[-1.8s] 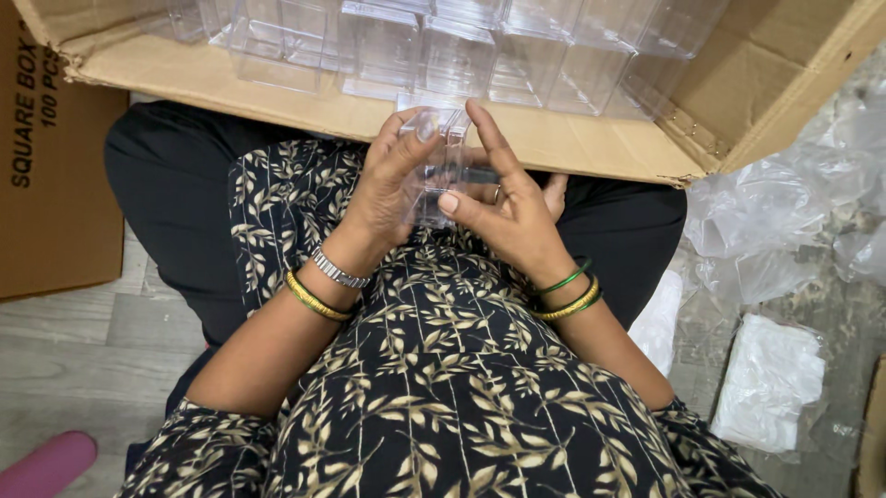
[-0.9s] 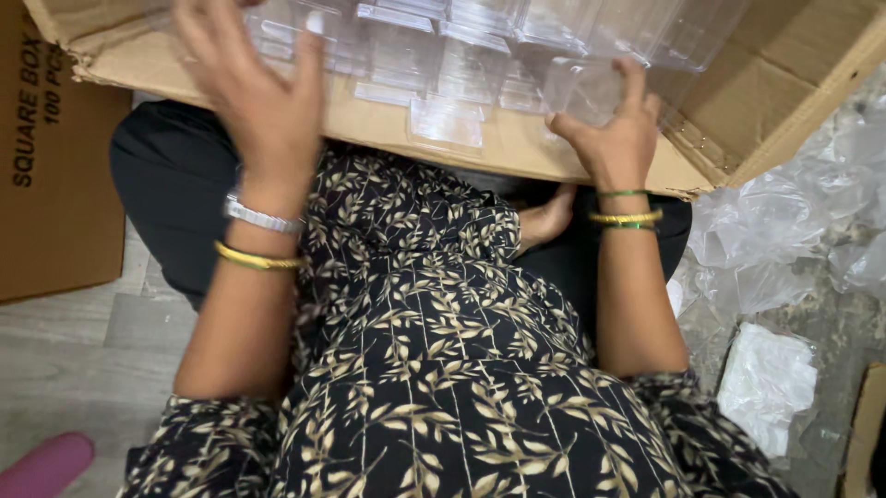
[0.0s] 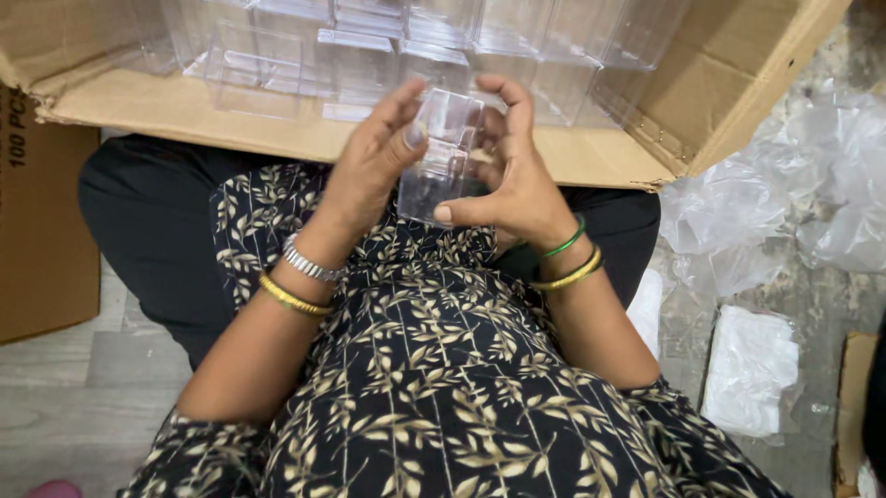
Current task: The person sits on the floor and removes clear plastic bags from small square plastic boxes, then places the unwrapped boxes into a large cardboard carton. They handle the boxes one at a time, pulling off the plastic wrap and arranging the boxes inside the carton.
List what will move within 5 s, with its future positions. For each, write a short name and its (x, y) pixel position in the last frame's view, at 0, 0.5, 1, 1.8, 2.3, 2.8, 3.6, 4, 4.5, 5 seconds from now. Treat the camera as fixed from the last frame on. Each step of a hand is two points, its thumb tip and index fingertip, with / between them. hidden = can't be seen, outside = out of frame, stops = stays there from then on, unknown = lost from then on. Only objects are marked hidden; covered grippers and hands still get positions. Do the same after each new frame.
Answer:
clear square plastic box: (440, 155) (435, 171) (427, 167) (437, 169) (441, 170) (446, 165) (446, 173) (452, 177) (449, 177) (465, 142)
left hand: (419, 127)/(419, 83) (411, 123)/(426, 117) (408, 132)/(423, 107) (420, 145)/(429, 97) (424, 135)/(433, 101) (429, 130)/(437, 100) (437, 129)/(442, 107) (438, 129)/(444, 112) (436, 137)/(442, 116) (419, 107)/(417, 79)
right hand: (452, 207)/(488, 88) (446, 203)/(475, 94) (437, 214)/(455, 106) (445, 233)/(468, 114) (449, 227)/(476, 112) (465, 217)/(504, 99) (454, 221)/(478, 111) (457, 223)/(480, 115) (461, 230)/(475, 119) (476, 193)/(509, 84)

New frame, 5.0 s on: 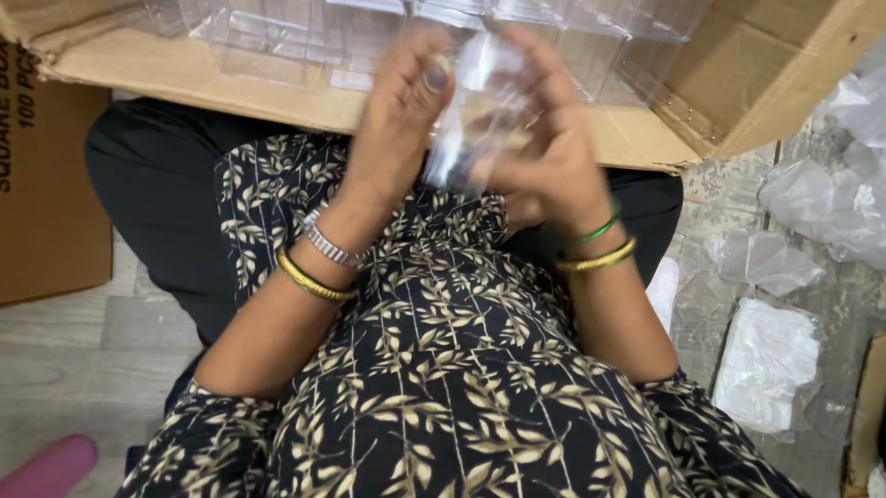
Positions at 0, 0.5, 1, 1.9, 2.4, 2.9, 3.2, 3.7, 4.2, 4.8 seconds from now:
clear square plastic box: (473, 113) (522, 57) (523, 69) stops
clear square plastic box: (267, 44) (267, 44) (254, 54) (437, 161) (426, 157) (428, 162) (428, 169) (430, 175) (437, 184) (420, 173)
clear plastic box lid: hidden (428, 105) (439, 114) (477, 133) (461, 158) (458, 158) (456, 167) (454, 175) (459, 185) (443, 174)
left hand: (427, 75)/(427, 45) (291, 52)/outside (310, 109)/outside (440, 134)/(437, 91) (427, 134)/(422, 84) (426, 133)/(426, 93) (426, 140)/(425, 100) (428, 159)/(428, 102) (436, 173)/(437, 108) (422, 175)/(427, 98)
right hand: (484, 168)/(524, 51) (482, 85)/(553, 15) (428, 155)/(458, 110) (467, 183)/(513, 65) (448, 211)/(475, 89) (445, 207)/(469, 91) (446, 217)/(460, 105) (451, 227)/(464, 118) (449, 234)/(471, 135) (434, 239)/(464, 111)

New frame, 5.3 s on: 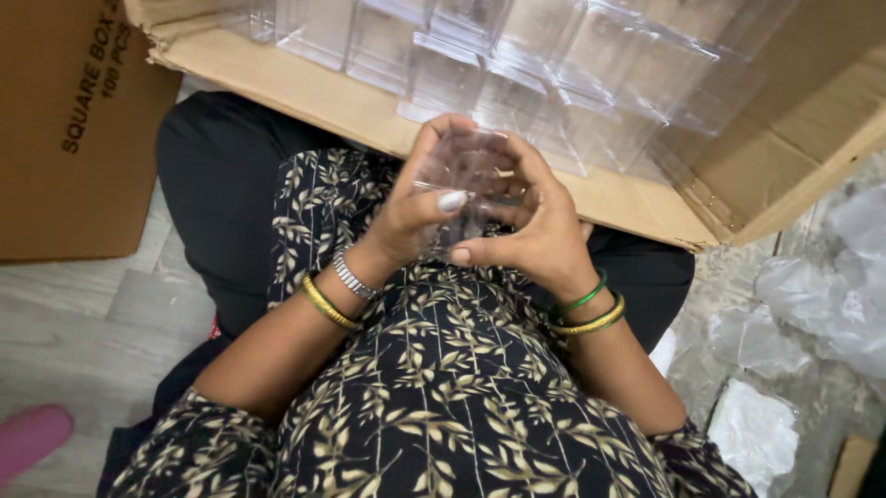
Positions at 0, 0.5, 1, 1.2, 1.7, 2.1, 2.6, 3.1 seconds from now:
clear square plastic box: (464, 191) (447, 171) (463, 184) (457, 176) (463, 188) (468, 179) (256, 5) hidden
clear plastic box lid: (482, 194) (468, 176) (488, 188) (503, 184) (485, 192) (488, 184) hidden hidden
clear square plastic box: hidden hidden (511, 104) (511, 104) (511, 104) (511, 104) (508, 111) (444, 115)
left hand: (454, 195)/(475, 119) (436, 138)/(450, 107) (458, 156)/(462, 111) (452, 155)/(461, 110) (463, 169)/(468, 112) (474, 165)/(464, 98) outside (418, 126)/(397, 61)
right hand: (461, 255)/(492, 134) (455, 233)/(488, 115) (476, 220)/(503, 136) (482, 222)/(518, 133) (474, 233)/(502, 147) (470, 223)/(501, 123) (484, 144)/(557, 95) (440, 143)/(459, 77)

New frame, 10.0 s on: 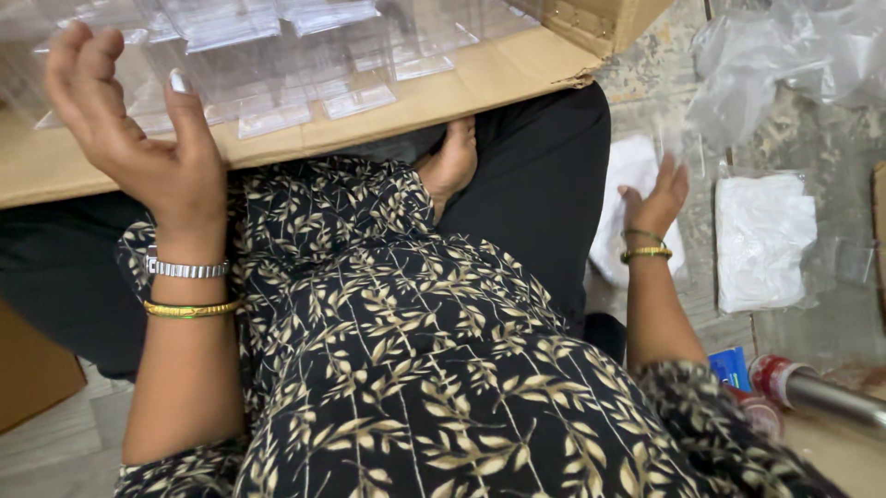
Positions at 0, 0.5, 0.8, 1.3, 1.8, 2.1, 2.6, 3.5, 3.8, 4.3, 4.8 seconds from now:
thin white plastic bag: (626, 201) (626, 201) (626, 201) (628, 186) (627, 193) (642, 194) (693, 202) (331, 107) (275, 88) (219, 111) (216, 105)
transparent plastic wrapper: hidden hidden hidden hidden hidden hidden hidden outside outside (306, 95) (321, 135)
left hand: (175, 104)/(118, 47) (178, 103)/(141, 70) (191, 121)/(155, 78) (201, 119)/(165, 81) (205, 116)/(175, 78) (202, 101)/(172, 71) (403, 104)/(400, 80) (287, 97)/(291, 65) (228, 91)/(213, 58) (192, 126)/(183, 93) (219, 108)/(197, 79)
right hand: (622, 192)/(670, 158) (628, 210)/(632, 202) (626, 191)/(633, 173) (644, 179)/(653, 181) (634, 186)/(646, 185) (660, 186)/(673, 187) (776, 145)/(795, 131) (343, 161)/(381, 87) (207, 485)/outside (321, 90)/(320, 105) (352, 143)/(342, 174)

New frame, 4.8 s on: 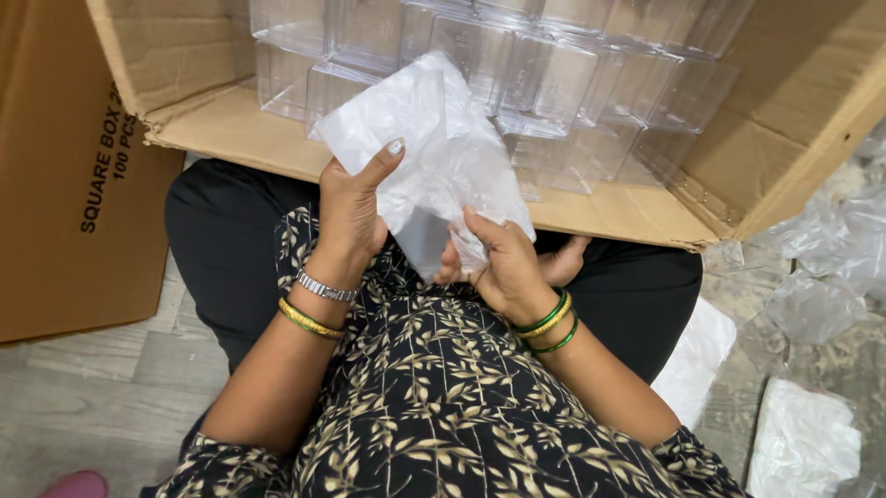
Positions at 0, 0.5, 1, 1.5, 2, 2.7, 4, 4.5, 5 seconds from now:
thin white plastic bag: (415, 155) (472, 161) (481, 227) (523, 270) (493, 230) (488, 215) (453, 251) (507, 232) (492, 141)
transparent plastic wrapper: (464, 201) (469, 209) (499, 284) (523, 319) (506, 292) (512, 308) (495, 239) (543, 244) (522, 132)
left hand: (398, 151)/(389, 123) (434, 188)/(440, 146) (475, 216)/(487, 192) (545, 293)/(543, 267) (494, 218)/(490, 190) (486, 166)/(495, 152) (463, 191)/(451, 169) (477, 157)/(490, 172) (487, 59)/(480, 48)
right hand: (474, 213)/(452, 233) (499, 220)/(569, 141) (483, 235)/(506, 217) (545, 279)/(570, 254) (713, 350)/(718, 343) (610, 302)/(655, 254) (525, 198)/(531, 182) (608, 155)/(594, 162) (570, 63)/(565, 47)

